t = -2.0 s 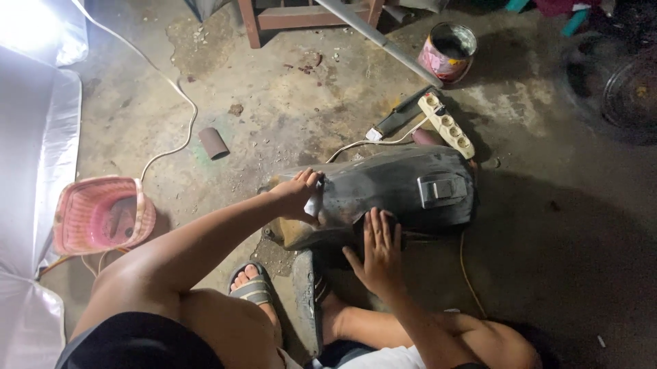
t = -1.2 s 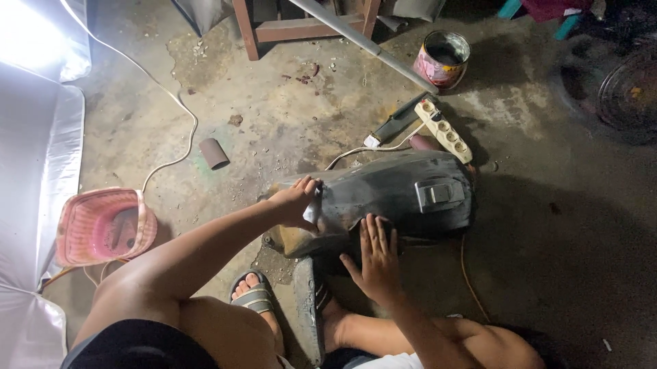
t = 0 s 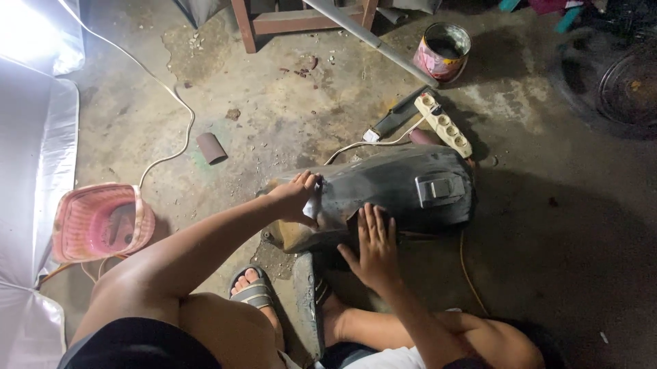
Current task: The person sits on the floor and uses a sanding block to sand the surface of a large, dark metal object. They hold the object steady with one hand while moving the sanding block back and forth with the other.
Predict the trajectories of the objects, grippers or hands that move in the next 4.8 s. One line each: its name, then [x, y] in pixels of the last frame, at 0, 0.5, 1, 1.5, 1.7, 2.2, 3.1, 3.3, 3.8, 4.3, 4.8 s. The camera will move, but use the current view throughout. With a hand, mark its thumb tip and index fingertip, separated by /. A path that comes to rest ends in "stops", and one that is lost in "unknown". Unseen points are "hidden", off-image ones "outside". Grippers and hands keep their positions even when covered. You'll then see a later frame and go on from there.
dark sandpaper piece: [370, 222] [381, 204] [373, 219] [377, 205] [368, 215] [371, 211] [367, 217] [368, 215] [366, 218] [365, 220] [370, 212]
right hand: [337, 246]/[359, 211] [349, 226]/[373, 192] [338, 243]/[364, 208] [344, 226]/[370, 194] [333, 241]/[358, 205] [340, 236]/[361, 201] [333, 240]/[358, 207] [336, 238]/[360, 204] [333, 242]/[357, 209] [333, 246]/[355, 210] [335, 236]/[360, 200]

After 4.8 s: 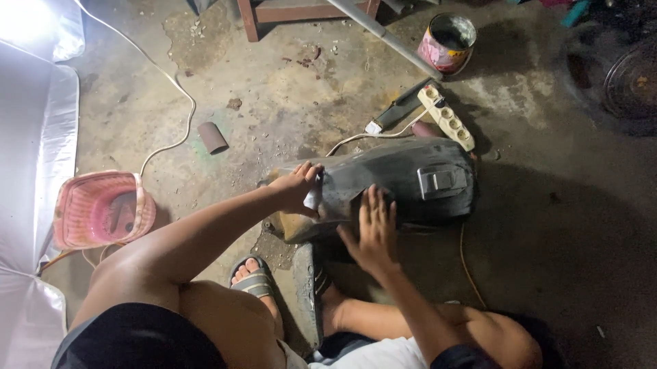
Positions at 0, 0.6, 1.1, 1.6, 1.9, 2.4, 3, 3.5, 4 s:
dark sandpaper piece: [373, 204] [375, 202] [364, 212] [368, 208] [361, 219] [377, 199] [360, 218] [377, 196] [362, 217]
right hand: [338, 228]/[363, 192] [344, 225]/[365, 190] [331, 241]/[354, 203] [337, 232]/[358, 198] [329, 246]/[347, 208] [346, 219]/[368, 186] [328, 246]/[346, 208] [346, 217]/[369, 184] [327, 244]/[349, 207]

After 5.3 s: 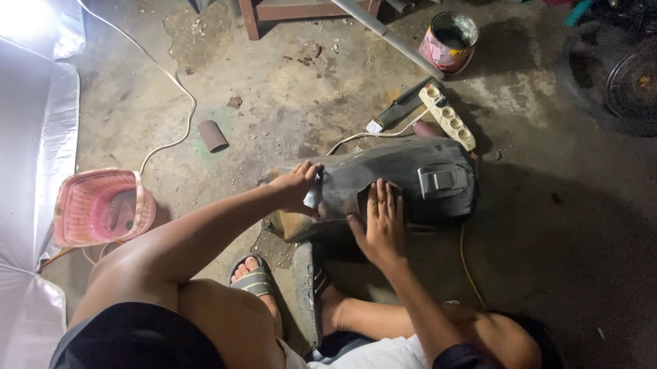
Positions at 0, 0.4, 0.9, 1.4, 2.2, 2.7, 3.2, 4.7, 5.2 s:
dark sandpaper piece: [380, 197] [375, 205] [364, 215] [382, 197] [387, 199] [372, 215] [381, 199] stops
right hand: [347, 217]/[372, 186] [342, 226]/[366, 193] [332, 242]/[353, 205] [350, 216]/[374, 185] [353, 216]/[381, 186] [338, 237]/[363, 205] [348, 218]/[373, 187] stops

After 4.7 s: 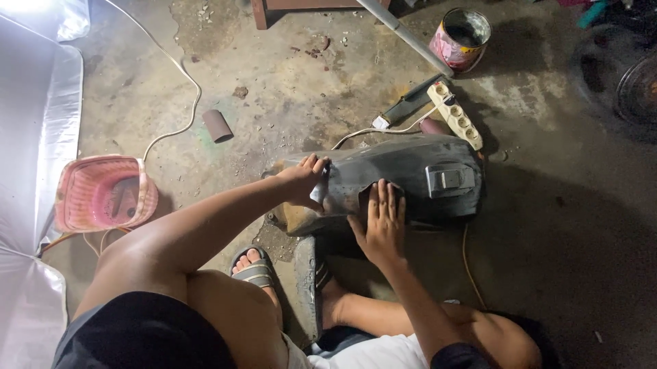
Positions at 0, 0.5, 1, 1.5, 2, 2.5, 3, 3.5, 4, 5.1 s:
dark sandpaper piece: [381, 198] [384, 199] [380, 211] [377, 216] [385, 200] [382, 209] [375, 216] [381, 194] [388, 188] [398, 157]
left hand: [321, 214]/[325, 157] [321, 215]/[325, 156] [321, 213]/[325, 156] [319, 213]/[324, 157] [320, 215]/[325, 156] [321, 214]/[325, 156] [322, 215]/[328, 157] [318, 219]/[334, 159] [320, 213]/[332, 154] [330, 215]/[341, 157]
right hand: [347, 217]/[372, 186] [351, 218]/[377, 187] [346, 232]/[370, 200] [344, 239]/[366, 205] [351, 219]/[377, 187] [347, 230]/[373, 198] [339, 238]/[364, 204] [345, 213]/[372, 183] [351, 204]/[381, 176] [359, 170]/[386, 143]

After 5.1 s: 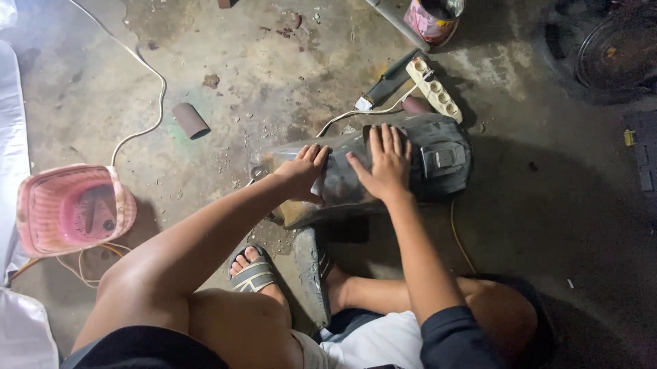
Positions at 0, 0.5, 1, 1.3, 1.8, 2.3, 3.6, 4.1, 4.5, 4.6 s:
dark sandpaper piece: [386, 142] [365, 155] [391, 144] [393, 145] [380, 150] [370, 155] [377, 148] [390, 146] [388, 148] [380, 149]
right hand: [348, 158]/[372, 128] [330, 175]/[352, 144] [357, 156]/[381, 131] [361, 159]/[383, 135] [344, 167]/[368, 138] [332, 182]/[350, 144] [336, 169]/[357, 135] [353, 158]/[371, 130] [355, 158]/[371, 134] [346, 163]/[365, 134]

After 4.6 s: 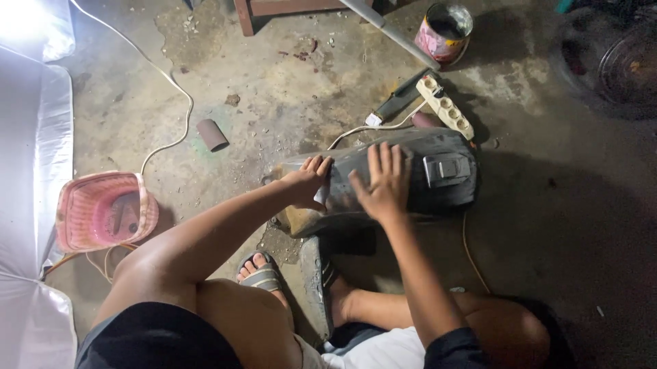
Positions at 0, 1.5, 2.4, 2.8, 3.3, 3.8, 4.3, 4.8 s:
dark sandpaper piece: [387, 162] [394, 160] [371, 169] [388, 163] [372, 168] [381, 167] [400, 161] [398, 158]
right hand: [352, 175]/[372, 148] [362, 167]/[380, 147] [337, 187]/[357, 156] [350, 175]/[372, 148] [336, 191]/[353, 157] [348, 187]/[360, 156] [367, 171]/[383, 147] [365, 168]/[383, 146]

